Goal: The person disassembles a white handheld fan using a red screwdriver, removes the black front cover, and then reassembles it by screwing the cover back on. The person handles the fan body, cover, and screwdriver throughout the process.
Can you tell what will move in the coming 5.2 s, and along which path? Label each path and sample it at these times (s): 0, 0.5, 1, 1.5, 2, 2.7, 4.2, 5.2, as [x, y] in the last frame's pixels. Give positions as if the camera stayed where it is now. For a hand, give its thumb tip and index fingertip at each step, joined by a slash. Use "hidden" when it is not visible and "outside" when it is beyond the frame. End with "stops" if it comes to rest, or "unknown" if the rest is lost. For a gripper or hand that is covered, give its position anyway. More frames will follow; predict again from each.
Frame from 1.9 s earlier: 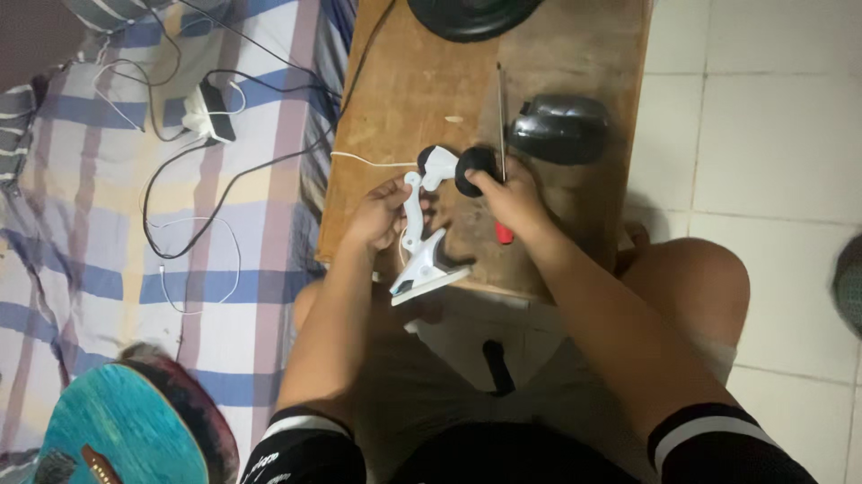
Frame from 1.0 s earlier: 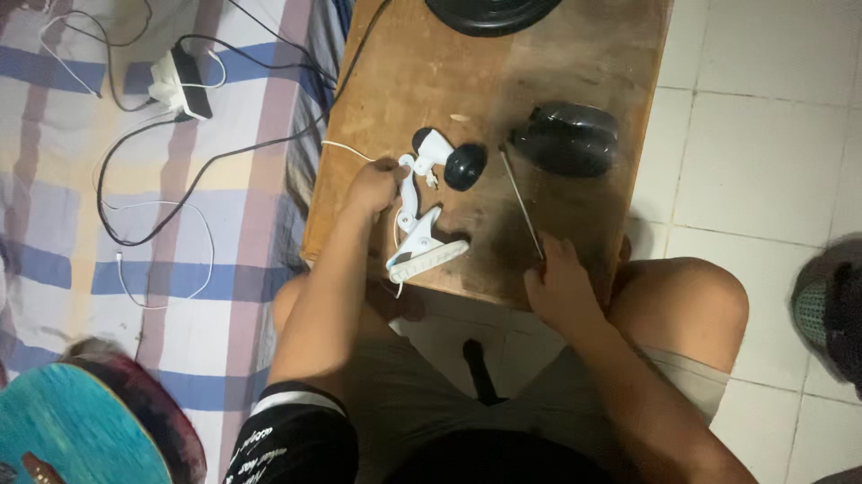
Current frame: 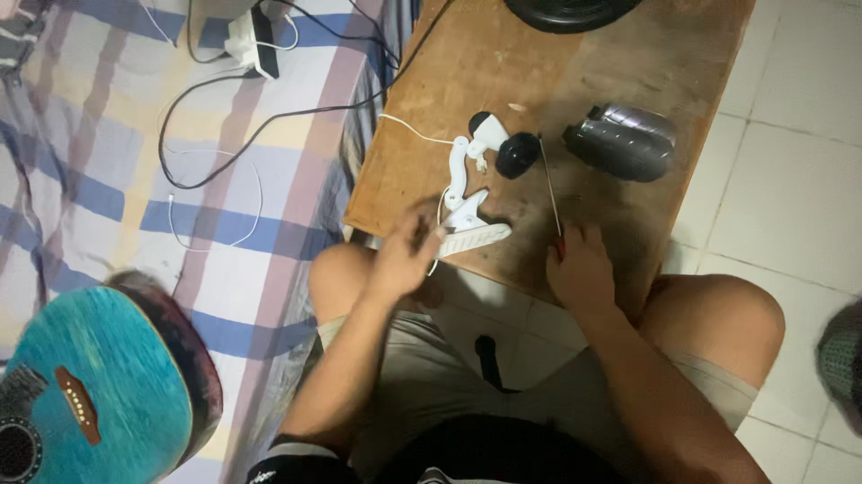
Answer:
white clip-on fan with black hub: [459, 184] [457, 177] [454, 175] [487, 166] stops
red-handled screwdriver: [559, 231] [549, 224] [550, 224] [581, 233] stops
dark translucent fan blades: [625, 141] [625, 141] [625, 141] [625, 141] [631, 154] [659, 103] [647, 116] [667, 121]
dark translucent fan blades: hidden hidden hidden hidden hidden [624, 123] [582, 110] [594, 123]
left hand: [441, 234]/[433, 210] [448, 252]/[442, 216] [441, 241]/[436, 210] [474, 261]/[451, 211] [613, 190]/[616, 129] [602, 182]/[623, 153] [627, 146]/[587, 80] [579, 139]/[569, 138]
right hand: [553, 248]/[566, 221] [550, 246]/[564, 215] [543, 244]/[558, 216] [544, 225]/[562, 201] [648, 171]/[661, 126] [664, 138]/[696, 117] [686, 128]/[696, 125] [642, 147]/[656, 155]

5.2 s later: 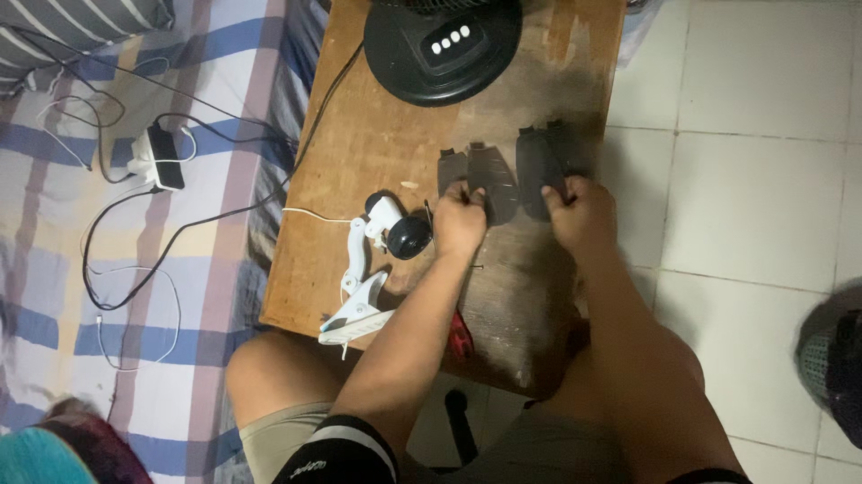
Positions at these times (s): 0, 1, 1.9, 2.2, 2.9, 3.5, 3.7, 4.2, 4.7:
white clip-on fan with black hub: [358, 255] [358, 255] [358, 255] [358, 255] [393, 228] [384, 226] [388, 234] [381, 226] [368, 220]
dark translucent fan blades: [552, 167] [548, 141] stops
dark translucent fan blades: [477, 181] [479, 151] stops
left hand: [481, 189]/[475, 187] [584, 223]/[605, 214] [497, 378]/[508, 345] [361, 284]/[367, 287] [397, 237]/[396, 227] [392, 240]/[397, 226] [394, 247]/[400, 229] [386, 249]/[399, 223] [371, 248]/[391, 226]
right hand: [541, 190]/[558, 196] [575, 295]/[572, 247] [681, 415]/[655, 372] [599, 352]/[585, 378] [480, 246]/[485, 248] [473, 218]/[485, 176] [459, 227]/[482, 160] [442, 222]/[473, 168] [439, 219]/[475, 186]

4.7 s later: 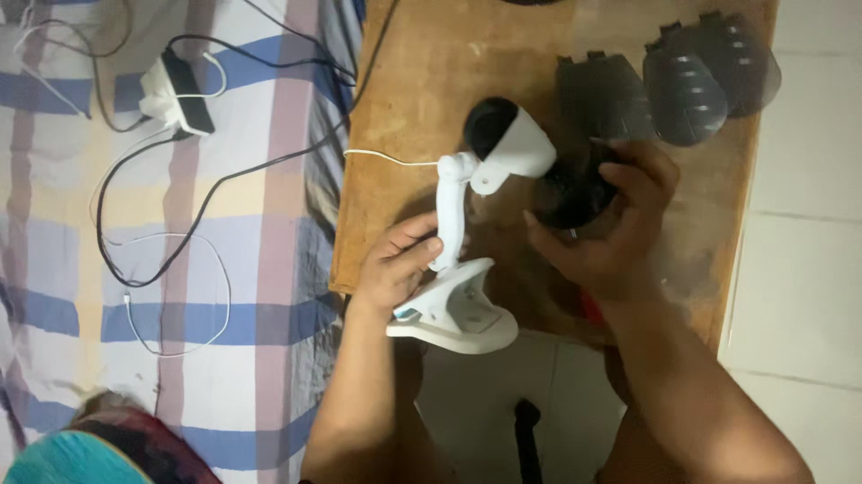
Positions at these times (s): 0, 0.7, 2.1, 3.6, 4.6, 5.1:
white clip-on fan with black hub: [451, 215] [486, 216] [481, 301] [451, 247] [462, 254] [457, 261]
black desk fan with blue blades: [520, 21] [520, 21] [520, 21] hidden outside outside
left hand: [437, 247]/[456, 219] [434, 245]/[460, 221] [497, 285]/[514, 259] [486, 197]/[490, 205] [480, 197]/[483, 202] [459, 230]/[451, 240]
right hand: [534, 212]/[609, 172] [544, 217]/[616, 163] [553, 273]/[615, 240] unknown

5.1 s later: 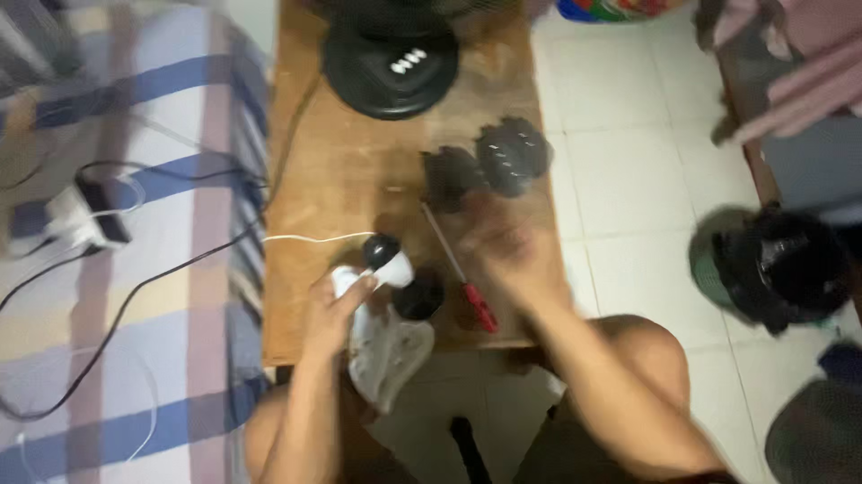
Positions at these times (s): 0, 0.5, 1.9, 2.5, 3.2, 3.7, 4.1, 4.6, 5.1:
white clip-on fan with black hub: [370, 298] [387, 312] [416, 306] [394, 326] [431, 413] [444, 427] [454, 424] [449, 416] [447, 408]
left hand: [370, 280]/[365, 290] [398, 285]/[400, 282] [438, 346]/[445, 274] [428, 347]/[444, 284] [480, 436]/[474, 380] [482, 458]/[486, 408] [505, 449]/[511, 401] [500, 438]/[513, 392] [486, 431]/[503, 385]
right hand: [486, 234]/[475, 203] [432, 285]/[426, 262] [471, 323]/[467, 261] [459, 319]/[493, 287] [510, 415]/[516, 384] [505, 413]/[524, 406] [531, 409]/[538, 404] [526, 398]/[540, 393] [512, 402]/[538, 391]

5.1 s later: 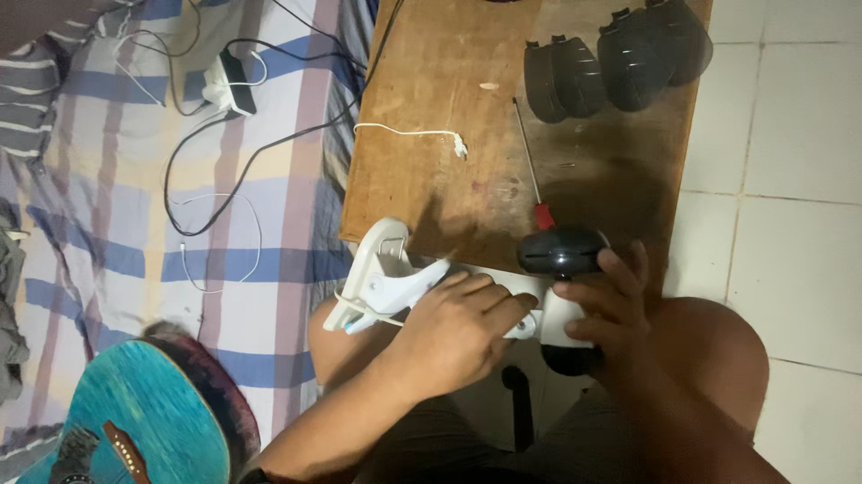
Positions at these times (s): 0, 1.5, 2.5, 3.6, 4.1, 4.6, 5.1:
white clip-on fan with black hub: [471, 307] [459, 279] [464, 272] [467, 270] [470, 268] [475, 253] [478, 244]
left hand: [501, 339]/[529, 302] [439, 150]/[440, 143] [482, 282]/[489, 276] [472, 289]/[480, 284] [472, 295]/[469, 283] [489, 252]/[492, 242] [512, 234]/[513, 224]
right hand: [545, 328]/[575, 326] [491, 314]/[478, 296] [504, 318]/[487, 293] [518, 317]/[488, 295] [505, 313]/[486, 303] [530, 270]/[501, 255] [543, 273]/[525, 219]

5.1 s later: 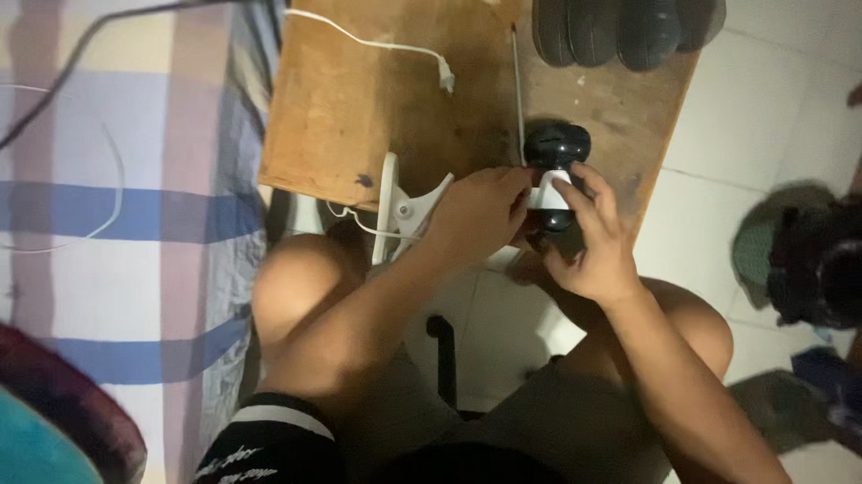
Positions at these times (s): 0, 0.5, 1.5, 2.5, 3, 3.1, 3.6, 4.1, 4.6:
white clip-on fan with black hub: [478, 208] [487, 201] [487, 198] [489, 197] [495, 198] [496, 199] [489, 195] [481, 203] [481, 203]
left hand: [522, 198]/[521, 186] [531, 194]/[527, 187] [536, 202]/[537, 178] [535, 196]/[540, 184] [538, 198]/[544, 181] [537, 198]/[545, 181] [545, 204]/[536, 188] [530, 191]/[524, 187] [527, 184]/[519, 185]
right hand: [554, 244]/[554, 185] [551, 201]/[550, 186] [550, 197]/[551, 185] [545, 198]/[544, 187] [552, 199]/[550, 186] [551, 199]/[550, 187] [569, 194]/[564, 177] [571, 212]/[582, 187] [570, 204]/[577, 180]

